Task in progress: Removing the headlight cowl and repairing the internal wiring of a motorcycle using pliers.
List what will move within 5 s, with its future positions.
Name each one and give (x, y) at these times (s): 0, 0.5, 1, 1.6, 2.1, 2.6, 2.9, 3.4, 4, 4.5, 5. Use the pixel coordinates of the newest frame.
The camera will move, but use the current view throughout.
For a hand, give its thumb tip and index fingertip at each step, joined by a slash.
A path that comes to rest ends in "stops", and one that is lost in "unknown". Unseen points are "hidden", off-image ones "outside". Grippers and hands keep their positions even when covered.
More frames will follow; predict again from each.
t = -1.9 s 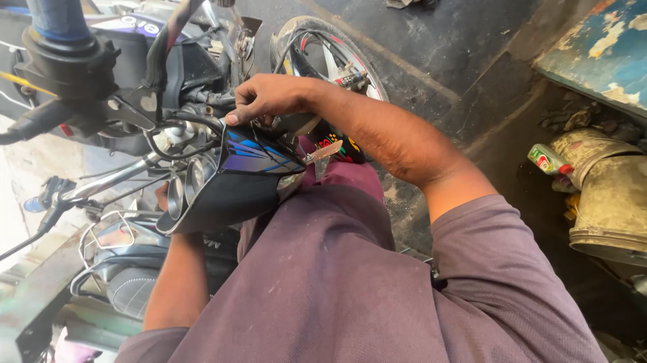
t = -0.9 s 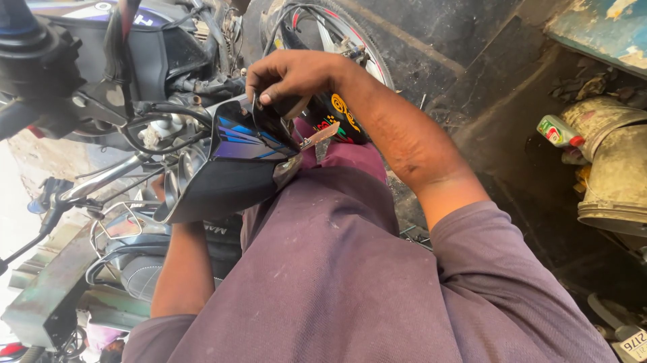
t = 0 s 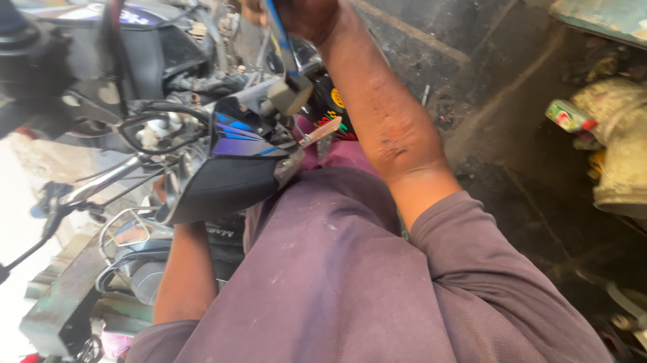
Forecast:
black headlight cowl with lamp: (231, 175) (245, 188) (264, 186) (253, 196) (271, 207) (279, 183) (273, 182) (277, 189) (290, 197) (287, 181) (282, 180)
black side panel with blue stripes: (283, 45) (299, 173) (305, 160) (316, 176) (335, 168) (353, 161) (329, 150) hidden hidden hidden hidden
headlight wiring with connector: hidden hidden hidden hidden (230, 163) (230, 163) (230, 163) (230, 163) (255, 154) (254, 145) (246, 149)
left hand: (170, 214)/(163, 204) (195, 188)/(183, 186) (210, 187)/(196, 190) (183, 200)/(192, 178) (201, 216)/(196, 180) (221, 215)/(209, 186) (224, 217)/(218, 194) (238, 219)/(234, 197) (271, 169)/(274, 161) (268, 163)/(267, 147) (262, 165)/(258, 150)
right hand: outside/(268, 1) (284, 194)/(276, 148) (289, 176)/(292, 145) (280, 149)/(286, 146) (315, 176)/(315, 159) (310, 136)/(304, 119) (288, 104)/(287, 122) (280, 124)/(296, 128) (281, 135)/(297, 141) (281, 133)/(295, 135) (268, 122)/(292, 127)

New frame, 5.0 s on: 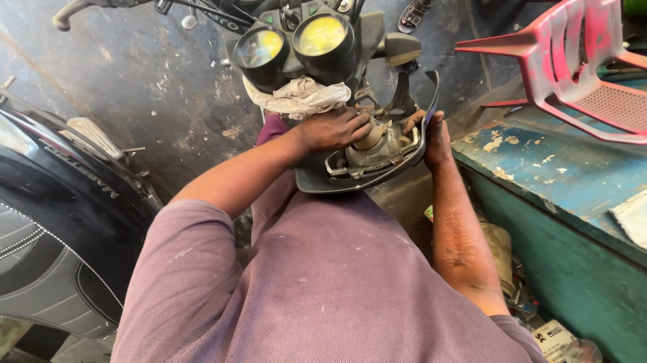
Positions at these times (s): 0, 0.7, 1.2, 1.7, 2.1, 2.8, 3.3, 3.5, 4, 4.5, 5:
black headlight cowl with lamp: (369, 157) (359, 162) (361, 160) (363, 161) (360, 157) (356, 158) (359, 158) (357, 157) (357, 157) (364, 168) (400, 176)
headlight wiring with connector: (366, 115) (363, 103) (350, 109) (350, 108) (351, 105) (349, 104) (354, 105) (356, 105) (355, 109) (352, 120) hidden
left hand: (352, 135)/(366, 123) (348, 136)/(360, 120) (352, 129)/(355, 113) (348, 130)/(352, 111) (347, 128)/(351, 113) (346, 127)/(349, 115) (351, 123)/(355, 114) (348, 123)/(353, 115) (346, 123)/(354, 112) (351, 117)/(352, 110) (409, 181)/(404, 162)
right hand: (443, 115)/(408, 128) (422, 130)/(401, 132) (427, 121)/(404, 124) (421, 125)/(402, 126) (420, 127)/(402, 127) (420, 132)/(401, 131) (425, 135)/(401, 135) (426, 139)/(401, 137) (424, 141)/(398, 138) (424, 152)/(417, 164) (429, 170)/(419, 177)

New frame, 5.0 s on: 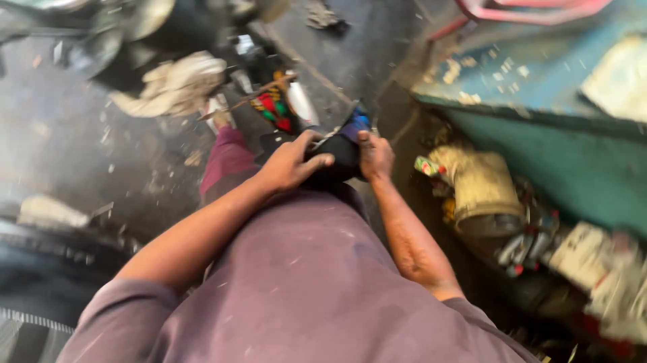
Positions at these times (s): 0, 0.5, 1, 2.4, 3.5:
black headlight cowl with lamp: (334, 153) (369, 155) (366, 166) (368, 192) (392, 176)
black side panel with blue stripes: hidden (409, 201) (385, 214) (391, 184) (408, 172)
left hand: (329, 157)/(322, 140) (346, 132)/(345, 119) (333, 139)/(330, 129) (326, 171)/(324, 161) (352, 152)/(348, 146)
right hand: (363, 134)/(364, 144) (431, 184)/(407, 187) (378, 210)/(372, 209) (390, 168)/(381, 162) (405, 162)/(395, 157)

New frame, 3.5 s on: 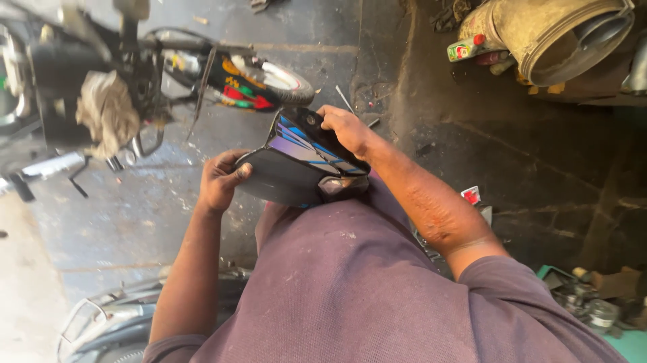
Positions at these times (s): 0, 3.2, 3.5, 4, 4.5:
black headlight cowl with lamp: (293, 169) outside stops
black side panel with blue stripes: (321, 141) (371, 31) stops
motorcycle handlebar with gauges: (15, 71) outside outside outside outside
left hand: (250, 167)/(253, 155) outside outside outside outside

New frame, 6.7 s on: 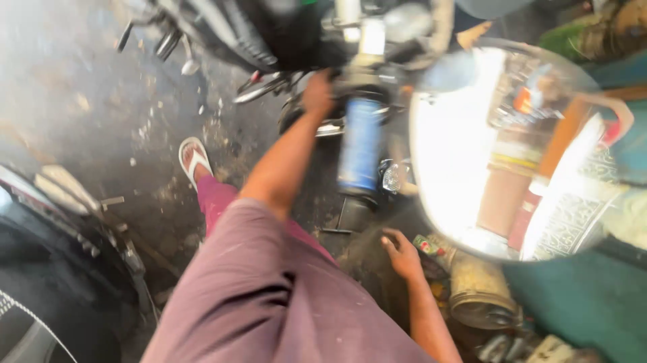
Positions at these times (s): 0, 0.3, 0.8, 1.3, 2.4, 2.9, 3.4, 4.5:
headlight wiring with connector: hidden hidden (382, 25) (382, 25) (378, 37) (375, 48) (369, 30) (385, 34)
left hand: (337, 82)/(328, 70) (307, 151)/(298, 147) (303, 225)/(298, 232) (348, 124)/(336, 114) (359, 125)/(359, 118) (362, 124)/(365, 119) (365, 122)/(367, 115) (365, 118)/(365, 116)
right hand: (383, 238)/(386, 230) (374, 224)/(377, 232) (381, 215)/(386, 221) (393, 101)/(408, 88) (400, 69)/(407, 66) (401, 73)/(409, 76) (415, 66)/(427, 64) (408, 70)/(419, 68)

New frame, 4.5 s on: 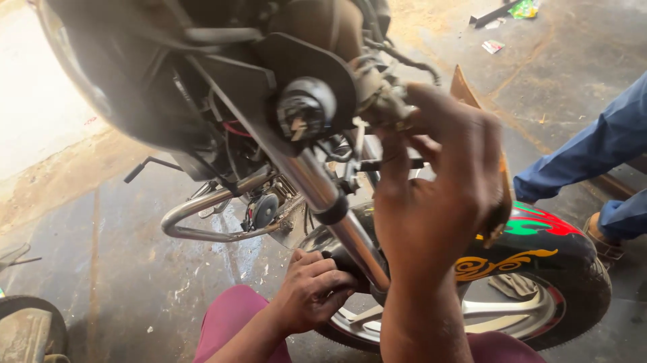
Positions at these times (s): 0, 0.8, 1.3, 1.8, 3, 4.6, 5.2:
headlight wiring with connector: (384, 99) hidden hidden hidden hidden (361, 132) hidden
left hand: (351, 293)/(350, 288) (336, 309)/(339, 292) (286, 160)/(273, 140) (273, 146)/(272, 141) (293, 107)/(281, 74) (204, 144)/(210, 144) (323, 173)/(318, 142)
right hand: (383, 120)/(409, 99) (402, 162)/(422, 158) (413, 173)/(428, 179) (407, 177)/(437, 176) (417, 179)/(435, 178) (396, 204)/(404, 210) (444, 206)/(460, 204)

